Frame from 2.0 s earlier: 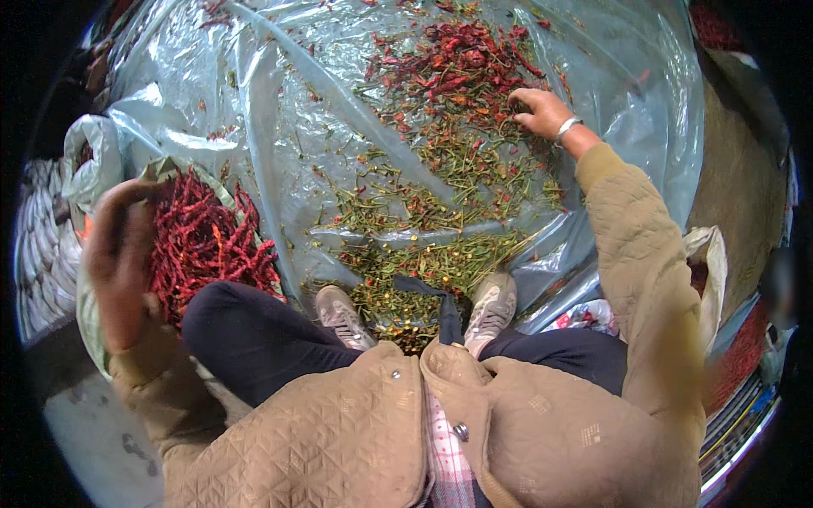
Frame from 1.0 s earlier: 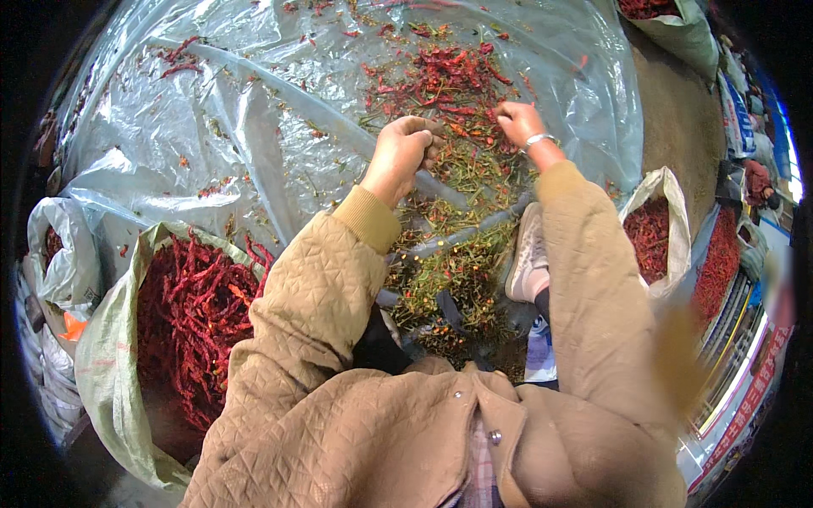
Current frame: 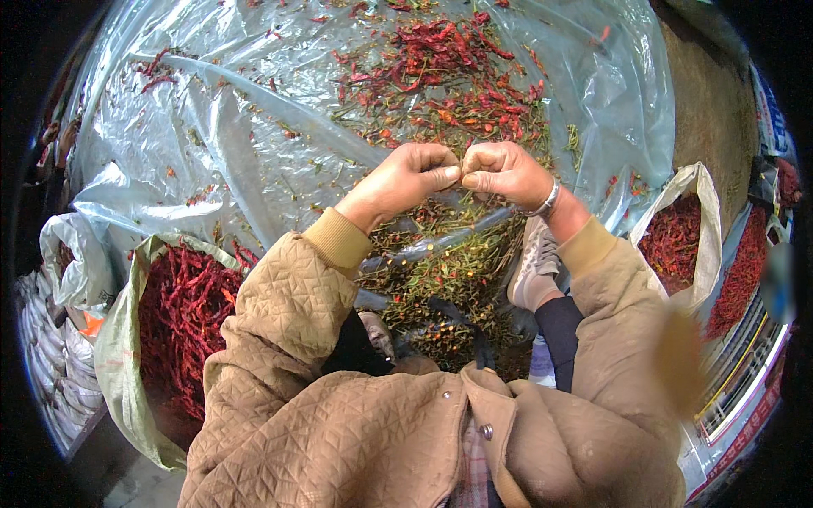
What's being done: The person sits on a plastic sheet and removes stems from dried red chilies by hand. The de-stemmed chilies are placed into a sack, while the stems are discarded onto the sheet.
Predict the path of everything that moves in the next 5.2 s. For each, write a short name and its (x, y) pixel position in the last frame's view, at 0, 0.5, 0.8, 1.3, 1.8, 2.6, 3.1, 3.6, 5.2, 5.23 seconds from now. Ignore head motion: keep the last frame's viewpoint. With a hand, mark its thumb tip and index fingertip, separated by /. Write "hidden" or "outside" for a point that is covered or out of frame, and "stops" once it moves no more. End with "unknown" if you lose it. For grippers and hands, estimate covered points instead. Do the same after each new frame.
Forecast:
bunch of dried red chilies: (460, 168) (424, 147) (418, 141) (395, 144) (406, 151) (410, 131) (395, 146) (372, 152) (354, 149) (348, 148)
left hand: (459, 171)/(456, 180) (439, 144)/(434, 154) (435, 136)/(431, 142) (411, 123)/(412, 126) (420, 125)/(422, 128) (430, 136)/(428, 140) (412, 132)/(417, 131) (389, 127)/(386, 134) (366, 142)/(362, 147) (365, 141)/(362, 146)
right hand: (466, 183)/(468, 181) (517, 111)/(524, 105) (447, 174)/(449, 161) (485, 90)/(488, 93) (433, 128)/(435, 130) (438, 121)/(438, 134) (507, 119)/(517, 120) (406, 143)/(407, 140) (373, 159)/(375, 141) (365, 162)/(366, 144)

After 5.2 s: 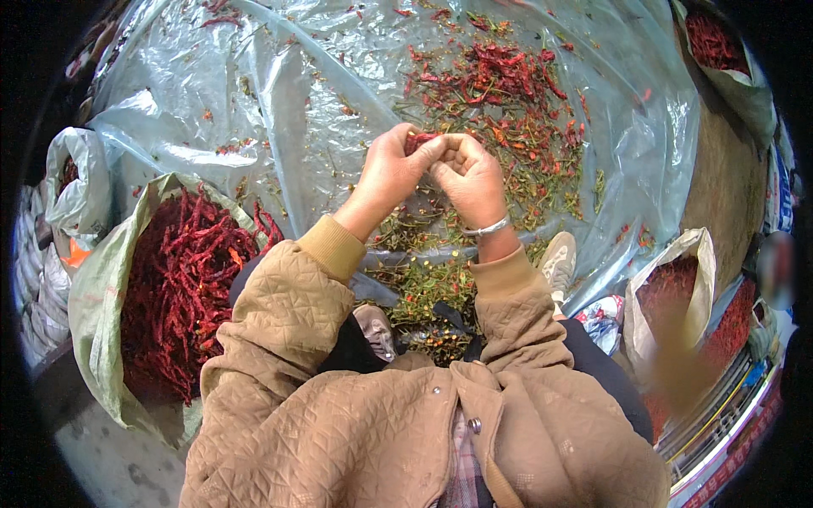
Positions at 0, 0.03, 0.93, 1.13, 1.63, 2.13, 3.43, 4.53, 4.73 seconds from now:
bunch of dried red chilies: (419, 141) (415, 138) (423, 112) (458, 135) (488, 172) (454, 164) (495, 112) (539, 99) (548, 98)
curved dried red chili: hidden hidden (468, 130) (489, 169) (503, 175) hidden hidden hidden hidden
left hand: (434, 137)/(426, 141) (434, 136)/(427, 140) (449, 91)/(441, 81) (484, 149)/(476, 137) (497, 187)/(501, 154) (472, 162)/(466, 168) (507, 91)/(506, 98) (546, 78)/(547, 77) (554, 76)/(557, 76)
right hand: (438, 155)/(441, 139) (430, 156)/(433, 140) (482, 141)/(471, 121) (499, 177)/(500, 147) (517, 193)/(531, 191) (516, 204)/(539, 199) (557, 46)/(556, 39) (575, 69)/(567, 65) (571, 71)/(563, 65)

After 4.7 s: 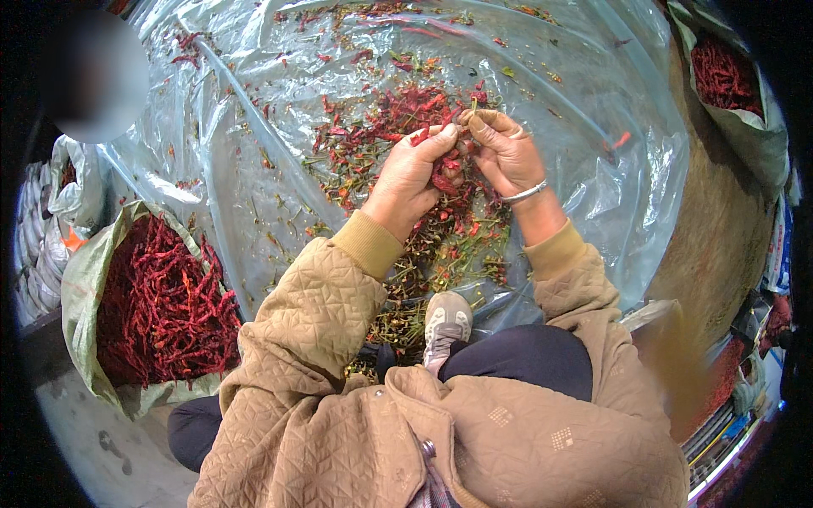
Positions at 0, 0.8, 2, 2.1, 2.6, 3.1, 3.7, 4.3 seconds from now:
bunch of dried red chilies: (440, 157) (408, 182) (397, 173) (399, 174) (400, 169) (410, 163) (409, 172) (376, 168)
long dried red chili: hidden hidden hidden hidden (434, 102) (435, 127) (403, 139) hidden
left hand: (449, 130)/(459, 128) (422, 168)/(423, 160) (410, 156)/(410, 151) (408, 160)/(411, 152) (421, 154)/(419, 153) (433, 144)/(429, 142) (430, 160)/(435, 158) (392, 157)/(388, 151)
right hand: (478, 120)/(471, 113) (490, 100)/(496, 90) (492, 128)/(492, 115) (466, 108)/(464, 95) (442, 98)/(444, 88) (467, 139)/(467, 126) (448, 186)/(450, 179) (474, 57)/(474, 45)

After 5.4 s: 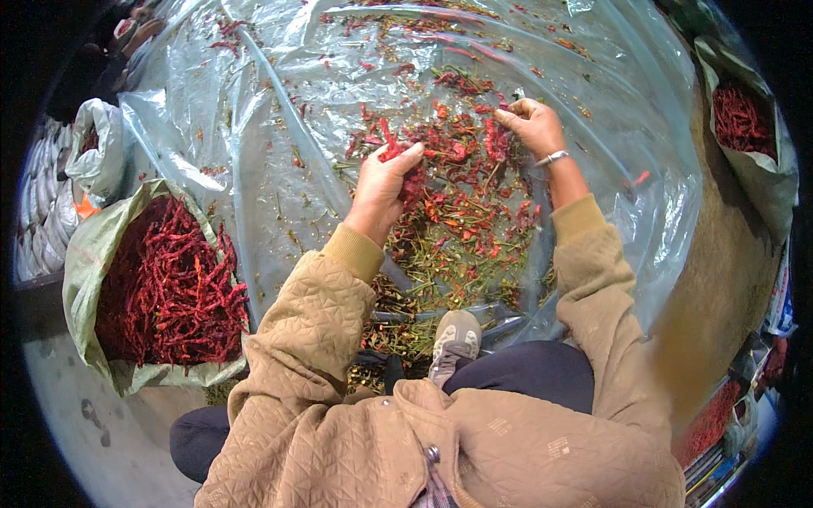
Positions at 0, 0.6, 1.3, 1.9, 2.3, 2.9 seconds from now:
bunch of dried red chilies: (405, 169) (425, 134) (243, 104) (194, 169) (191, 264) hidden
wide dark red chili: (494, 137) (420, 111) (240, 75) (173, 137) hidden hidden
left hand: (418, 147)/(415, 145) (458, 142)/(456, 135) (290, 122)/(282, 120) (207, 165)/(207, 155) (194, 278)/(190, 257) (110, 321)/(106, 311)
right hand: (496, 113)/(506, 114) (486, 131)/(480, 145) (306, 164)/(334, 135) (404, 131)/(428, 126) (576, 158)/(578, 153) (589, 162)/(590, 159)

